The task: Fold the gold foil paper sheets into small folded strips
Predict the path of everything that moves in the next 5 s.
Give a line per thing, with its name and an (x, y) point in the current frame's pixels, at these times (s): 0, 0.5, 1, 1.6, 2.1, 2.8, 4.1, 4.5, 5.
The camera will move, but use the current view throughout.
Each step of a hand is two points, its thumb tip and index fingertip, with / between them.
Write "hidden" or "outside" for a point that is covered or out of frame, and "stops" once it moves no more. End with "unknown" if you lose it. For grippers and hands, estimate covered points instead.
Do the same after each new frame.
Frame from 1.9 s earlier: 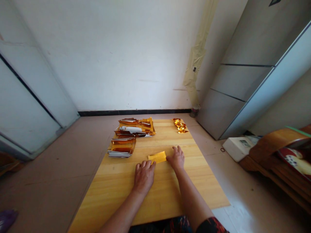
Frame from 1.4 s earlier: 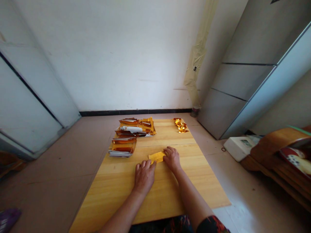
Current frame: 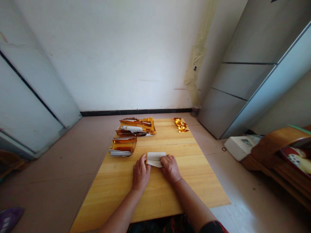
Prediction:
left hand: (147, 164)/(146, 155) (147, 165)/(148, 160) (146, 167)/(151, 163) (150, 168)/(154, 162) (151, 168)/(155, 161) (144, 168)/(137, 157) (142, 174)/(136, 160) stops
right hand: (165, 165)/(162, 166) (165, 163)/(162, 157) (164, 162)/(161, 160) (166, 162)/(163, 156) (172, 160)/(170, 156) (166, 160)/(172, 151) unknown

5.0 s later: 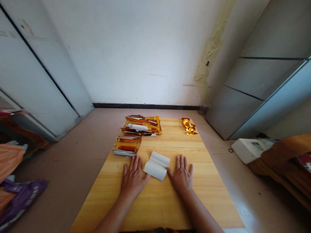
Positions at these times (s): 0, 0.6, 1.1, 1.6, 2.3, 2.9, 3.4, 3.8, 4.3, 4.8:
gold foil paper sheet: (157, 166) (162, 160) (163, 153) (163, 150) stops
left hand: (146, 173)/(141, 158) (155, 163)/(157, 163) (156, 156)/(160, 150) (157, 158)/(158, 158) (155, 155)/(158, 151) (155, 154)/(157, 149) (154, 152)/(157, 148) (154, 153)/(157, 152) (155, 150)/(157, 149) (155, 155)/(157, 148)
right hand: (169, 167)/(178, 157) (180, 171)/(174, 167) (169, 159)/(165, 157) (168, 156)/(167, 158) (171, 153)/(169, 152) (169, 153)/(167, 149) (170, 153)/(169, 153) stops

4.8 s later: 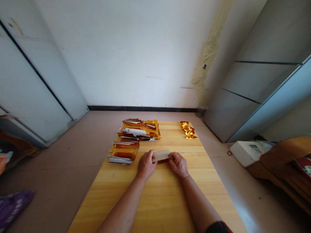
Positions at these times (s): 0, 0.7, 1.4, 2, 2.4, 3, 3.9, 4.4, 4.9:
gold foil paper sheet: (162, 157) (162, 158) (162, 161) (161, 160) (163, 162) (162, 162) (163, 162) (159, 163) (159, 164)
left hand: (153, 161)/(156, 153) (152, 162)/(157, 159) (150, 166)/(158, 163) (157, 166)/(157, 164) (157, 167)/(157, 165) (157, 167)/(158, 164) (157, 167)/(158, 163) (157, 167)/(157, 165) (155, 165)/(159, 163)
right hand: (171, 160)/(170, 159) (172, 163)/(167, 159) (171, 167)/(167, 165) (163, 166)/(158, 161) (174, 162)/(170, 162) (167, 156)/(166, 151) (168, 156)/(164, 150) (163, 164)/(160, 160) (162, 163)/(159, 161)

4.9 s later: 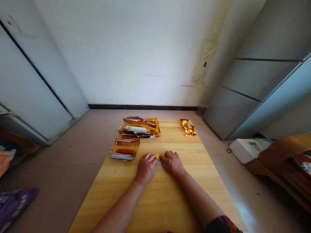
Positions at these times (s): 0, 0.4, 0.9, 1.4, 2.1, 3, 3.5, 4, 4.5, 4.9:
gold foil paper sheet: (159, 161) (163, 162) (162, 157) (162, 156) (164, 155) stops
left hand: (155, 162)/(159, 160) (156, 163)/(159, 161) (156, 159)/(158, 158) (160, 161)/(159, 155) (160, 158)/(164, 158) (165, 163)/(166, 160) (165, 160)/(165, 161) (163, 159)/(164, 160) (163, 159)/(163, 159) (163, 160)/(167, 157)
right hand: (162, 160)/(160, 158) (170, 164)/(167, 160) (169, 156)/(167, 153) (169, 156)/(167, 152) (168, 161)/(167, 156) (169, 159)/(167, 157) (171, 160)/(168, 156) (170, 156)/(168, 156) stops

